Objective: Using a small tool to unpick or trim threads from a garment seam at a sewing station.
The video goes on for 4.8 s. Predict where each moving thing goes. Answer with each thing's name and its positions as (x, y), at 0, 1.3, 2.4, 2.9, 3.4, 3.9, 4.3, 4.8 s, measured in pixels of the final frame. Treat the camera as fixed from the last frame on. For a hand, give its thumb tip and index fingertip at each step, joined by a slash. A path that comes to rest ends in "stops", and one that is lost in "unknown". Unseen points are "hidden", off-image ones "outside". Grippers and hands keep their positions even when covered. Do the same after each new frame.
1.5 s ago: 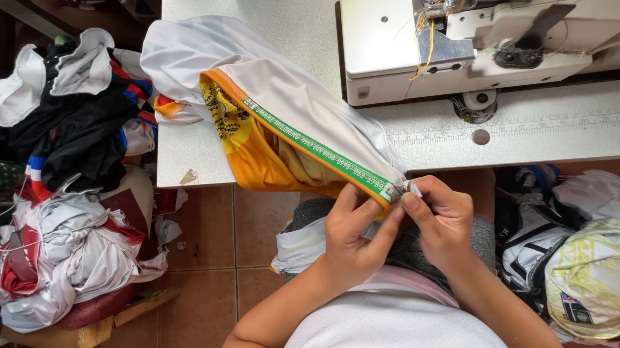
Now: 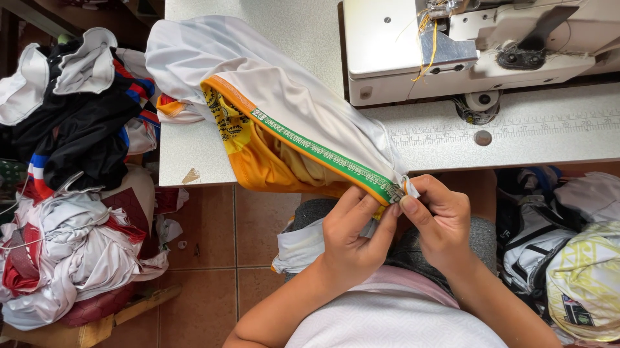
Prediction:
blue-handled thread snips: (400, 192) (398, 192) (387, 187) (383, 188) (380, 188) (376, 189) hidden hidden
left hand: (396, 202)/(399, 188) (389, 205)/(393, 194) (387, 210)/(385, 202) (382, 206)/(382, 196) (382, 207)/(377, 192) (369, 200)/(373, 192) (374, 208)/(371, 194) (379, 209)/(372, 191)
right hand: (405, 195)/(395, 205) (400, 198)/(393, 204) (392, 190)/(386, 203) (389, 195)/(382, 198) (383, 190)/(374, 194) (381, 195)/(373, 200) (381, 193)/(373, 195) (379, 187)/(372, 197)

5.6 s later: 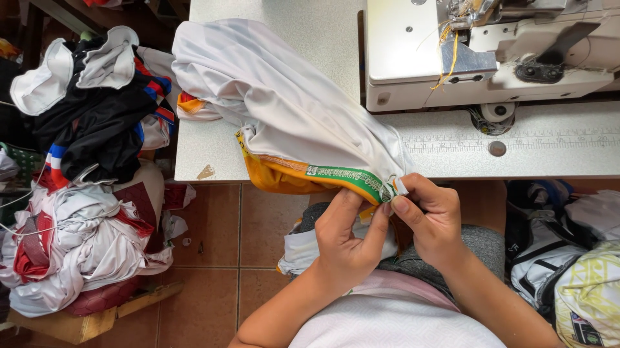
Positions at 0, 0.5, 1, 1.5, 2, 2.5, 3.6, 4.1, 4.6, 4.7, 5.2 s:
left hand: (383, 204)/(385, 196) (388, 205)/(387, 192) (392, 207)/(391, 191) (382, 203)/(387, 192) (381, 209)/(380, 198) (385, 209)/(384, 190) (383, 208)/(383, 205) (375, 204)/(378, 199) (382, 209)/(380, 207) (382, 209)/(381, 208) (386, 209)/(383, 211)
right hand: (398, 199)/(388, 201) (394, 192)/(386, 198) (397, 190)/(390, 197) (394, 197)/(384, 198) (386, 195)/(377, 194) (391, 190)/(384, 198) (387, 190)/(383, 198) (388, 196)/(381, 200) (386, 193)/(382, 199) (386, 193)/(382, 198) (390, 189)/(383, 201)

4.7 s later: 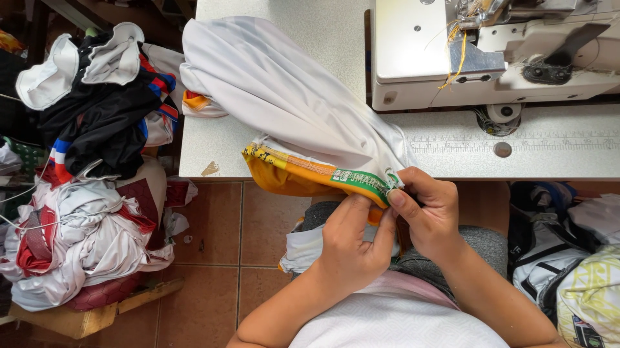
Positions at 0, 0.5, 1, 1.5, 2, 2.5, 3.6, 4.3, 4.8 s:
blue-handled thread snips: hidden (390, 183) (389, 192) hidden hidden hidden (403, 202) (400, 199) (396, 195)
left hand: (389, 208)/(388, 206) (393, 207)/(390, 210) (381, 204)/(384, 192) (386, 210)/(380, 198) (389, 208)/(386, 201) (344, 184)/(342, 163) (377, 199)/(373, 186) (384, 203)/(378, 187) (379, 202)/(376, 192)
right hand: (393, 191)/(389, 197) (397, 188)/(389, 200) (393, 196)/(386, 199) (393, 197)/(384, 197) (398, 189)/(390, 201) (468, 164)/(455, 171) (402, 205)/(395, 192) (401, 201)/(394, 191) (403, 196)/(395, 192)

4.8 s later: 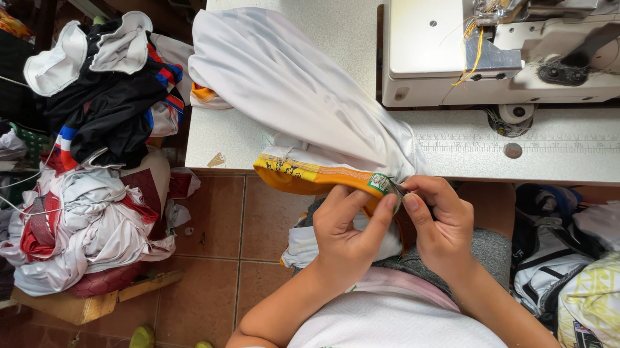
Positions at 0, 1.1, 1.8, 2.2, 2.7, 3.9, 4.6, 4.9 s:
white and yellow jersey: (304, 111) (306, 112) (307, 113) (309, 113) (309, 114) (319, 119) (290, 124) (292, 126)
blue-handled thread snips: (405, 191) (400, 186) (399, 190) (398, 187) (398, 189) (481, 195) (459, 206) (449, 214)
left hand: (389, 198)/(387, 188) (393, 200)/(386, 182) (391, 199)/(383, 182) (392, 200)/(385, 185) (388, 199)/(382, 185) (339, 151)/(320, 112) (351, 180)/(367, 190) (387, 178)/(390, 175)
right hand: (413, 193)/(404, 189) (410, 189)/(400, 185) (405, 193)/(396, 185) (409, 191)/(400, 187) (407, 192)/(398, 186) (468, 194)/(471, 195) (436, 206)/(443, 215) (427, 209)/(436, 222)

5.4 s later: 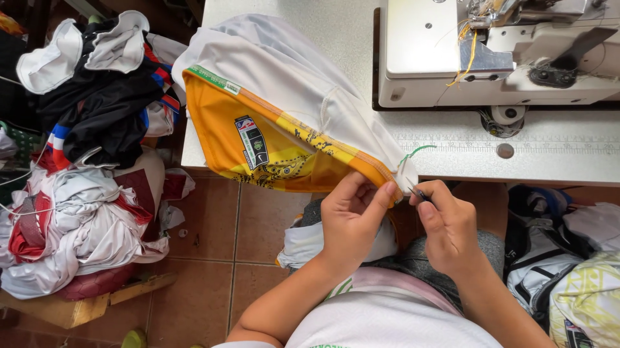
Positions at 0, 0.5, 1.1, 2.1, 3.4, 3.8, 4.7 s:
blue-handled thread snips: (420, 195) (416, 197) (414, 193) (407, 187) (408, 187) stops
left hand: (394, 185)/(389, 174) (392, 192)/(390, 173) (398, 196)/(399, 176) (396, 197)/(395, 187) (403, 201)/(396, 182) (408, 202)/(398, 187) (402, 200)/(399, 187)
right hand: (430, 204)/(411, 208) (417, 201)/(406, 207) (415, 193)/(404, 202) stops

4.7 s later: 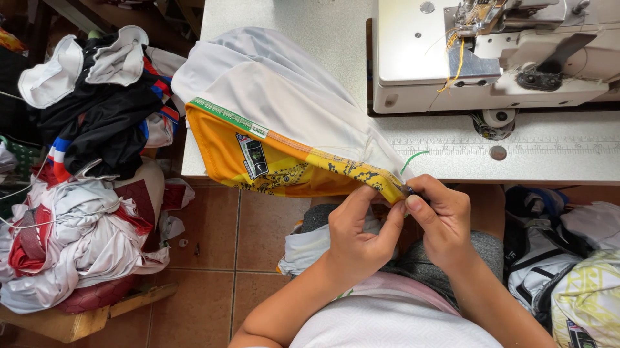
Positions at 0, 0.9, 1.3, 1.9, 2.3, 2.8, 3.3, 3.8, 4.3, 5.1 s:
white and yellow jersey: (285, 123) (284, 123) (284, 123) (285, 123) (287, 125) (328, 133) (313, 133) (307, 133) stops
blue-handled thread snips: (407, 189) (406, 190) (406, 188) (409, 187) (427, 195) (611, 171) (485, 185) (462, 231) (441, 197) (458, 195)
left hand: (397, 202)/(394, 190) (392, 195)/(396, 190) (397, 199)/(397, 184) (404, 201)/(403, 184) (410, 206)/(399, 180) (208, 126)/(166, 113) (198, 84)/(186, 72) (398, 169)/(399, 167) (415, 184)/(409, 183) (410, 191)/(407, 185)
right hand: (412, 192)/(400, 204) (411, 192)/(397, 206) (412, 191)/(398, 203) (416, 189)/(401, 203) (410, 204)/(413, 201) (576, 166)/(586, 175) (462, 191)/(474, 198) (438, 227)/(453, 239) (444, 201)/(433, 217) (461, 199)/(444, 211)

